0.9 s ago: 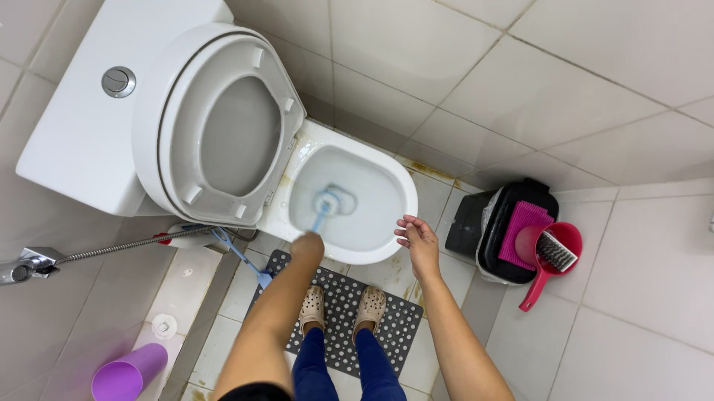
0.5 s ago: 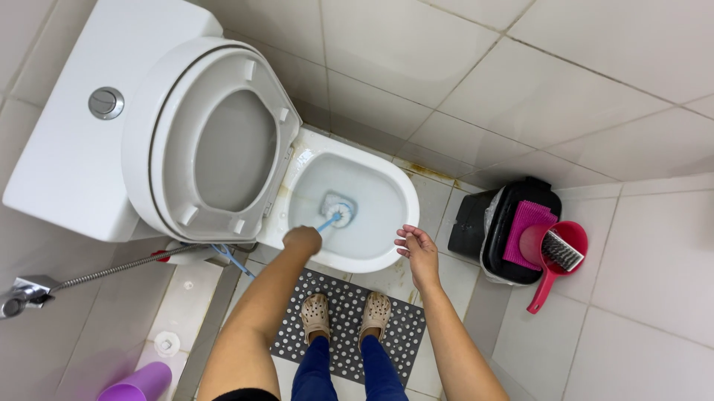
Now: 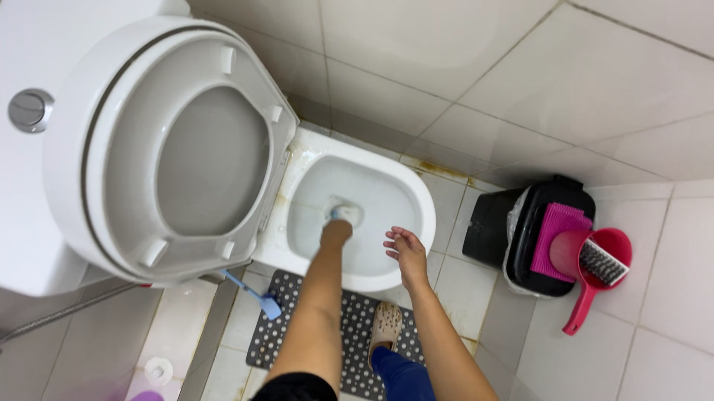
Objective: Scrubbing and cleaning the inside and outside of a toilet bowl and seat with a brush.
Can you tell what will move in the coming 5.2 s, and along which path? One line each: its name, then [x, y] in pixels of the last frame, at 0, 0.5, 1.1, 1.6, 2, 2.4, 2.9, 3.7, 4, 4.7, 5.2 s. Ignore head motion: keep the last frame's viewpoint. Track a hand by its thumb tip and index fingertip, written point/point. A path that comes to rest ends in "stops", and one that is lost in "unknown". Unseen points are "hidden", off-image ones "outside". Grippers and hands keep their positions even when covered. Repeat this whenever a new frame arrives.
blue toilet brush with white bristles: [340, 216] [336, 234] [331, 224] [331, 221] [321, 234] [297, 228] [309, 225] [272, 240] [344, 274] [296, 230] [306, 249]
left hand: [343, 238]/[343, 242] [354, 256]/[354, 256] [343, 239]/[349, 240] [348, 234]/[350, 235] [326, 266]/[335, 267] [310, 266]/[314, 259] [335, 260]/[335, 255] [274, 291]/[271, 270] [319, 303]/[318, 301] [297, 250]/[298, 250] [311, 281]/[308, 279]
right hand: [397, 235]/[392, 230] [411, 235]/[405, 229] [396, 228]/[390, 221] [396, 220]/[390, 214] [387, 229]/[382, 223] [365, 251]/[359, 243] [384, 272]/[378, 263] [370, 292]/[364, 282] [355, 298]/[350, 289] [358, 255]/[352, 249] [363, 267]/[357, 260]

